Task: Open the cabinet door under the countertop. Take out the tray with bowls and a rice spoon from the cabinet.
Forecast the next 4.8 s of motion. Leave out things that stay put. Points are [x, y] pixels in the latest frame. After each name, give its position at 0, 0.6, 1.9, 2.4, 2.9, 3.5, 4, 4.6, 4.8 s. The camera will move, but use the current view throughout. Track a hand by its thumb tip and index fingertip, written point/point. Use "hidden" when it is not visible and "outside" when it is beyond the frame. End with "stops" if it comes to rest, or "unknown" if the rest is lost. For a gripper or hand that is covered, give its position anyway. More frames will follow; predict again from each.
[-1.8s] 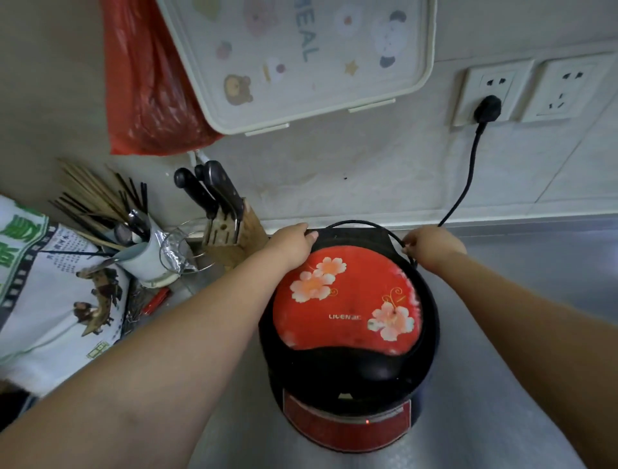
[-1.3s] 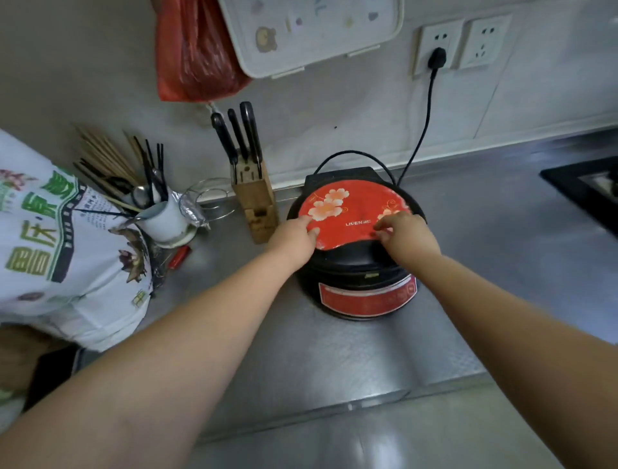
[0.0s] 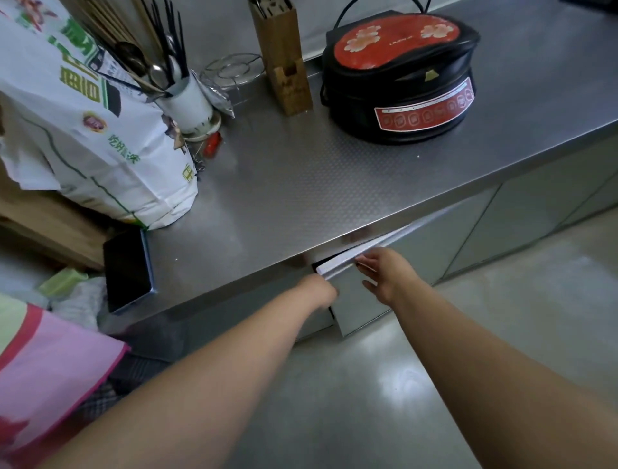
grey-green cabinet door: [415, 259] [488, 307] [497, 316] stops
white rectangular tray: hidden [352, 277] [352, 277] [352, 277] [346, 276] [398, 294] [422, 309] [437, 316] [366, 249]
white round plate: hidden hidden hidden [327, 279] [327, 279] [376, 292] [388, 313] [374, 339] [310, 278]
translucent white rice spoon: hidden hidden hidden hidden hidden [374, 276] [378, 285] [340, 281] [287, 235]
left hand: [329, 289]/[321, 289] [518, 343]/[570, 316] [400, 306]/[389, 303] [357, 288]/[351, 295] [334, 283]/[337, 288] [376, 293]/[378, 304] [366, 316]/[370, 329] [340, 370]/[335, 380] [273, 301]/[274, 321]
right hand: [362, 255]/[361, 252] [558, 339]/[572, 331] [460, 309]/[457, 289] [387, 287]/[397, 281] [378, 286]/[383, 275] [450, 324]/[443, 304] [508, 349]/[498, 332] outside/[568, 301] [540, 258]/[491, 225]

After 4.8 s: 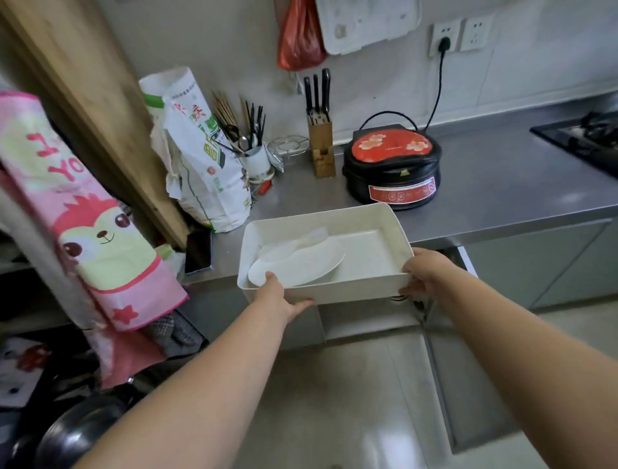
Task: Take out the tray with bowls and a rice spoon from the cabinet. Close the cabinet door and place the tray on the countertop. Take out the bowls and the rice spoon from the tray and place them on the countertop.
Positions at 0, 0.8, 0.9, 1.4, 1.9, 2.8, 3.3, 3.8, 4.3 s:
grey-green cabinet door: [468, 372] [468, 372] [468, 372] [462, 359] [425, 338] [362, 292] [362, 292] [362, 292] hidden
white rectangular tray: [325, 254] [306, 207] stops
white round plate: [296, 264] [285, 214] [285, 213] [288, 213] [288, 213] [288, 213] [288, 213] [290, 220] [295, 224]
translucent white rice spoon: [293, 245] [282, 205] stops
left hand: [276, 268]/[274, 285] [271, 213]/[270, 232] [270, 209]/[269, 231] [400, 271]/[405, 289] [412, 306]/[428, 312] [311, 244]/[323, 263] [287, 212]/[296, 220] [250, 208]/[243, 211] [263, 216]/[255, 223]
right hand: [409, 276]/[393, 257] [354, 206]/[353, 206] [357, 197]/[356, 211] [469, 306]/[467, 292] [432, 311]/[446, 294] [363, 233]/[353, 248] [316, 189]/[311, 199] [296, 196]/[290, 193] [302, 200]/[300, 200]

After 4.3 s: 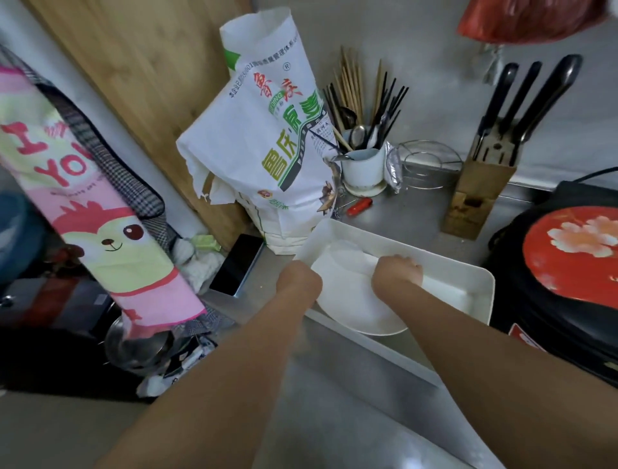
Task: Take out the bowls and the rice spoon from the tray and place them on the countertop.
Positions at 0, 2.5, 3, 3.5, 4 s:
black power cord with plug: [601, 172] [601, 172] [601, 172] outside outside
white round plate: [359, 295] outside outside stops
translucent white rice spoon: [359, 260] outside outside outside outside
left hand: [311, 278]/[301, 275] outside outside outside outside
right hand: [385, 271]/[388, 262] outside outside outside outside

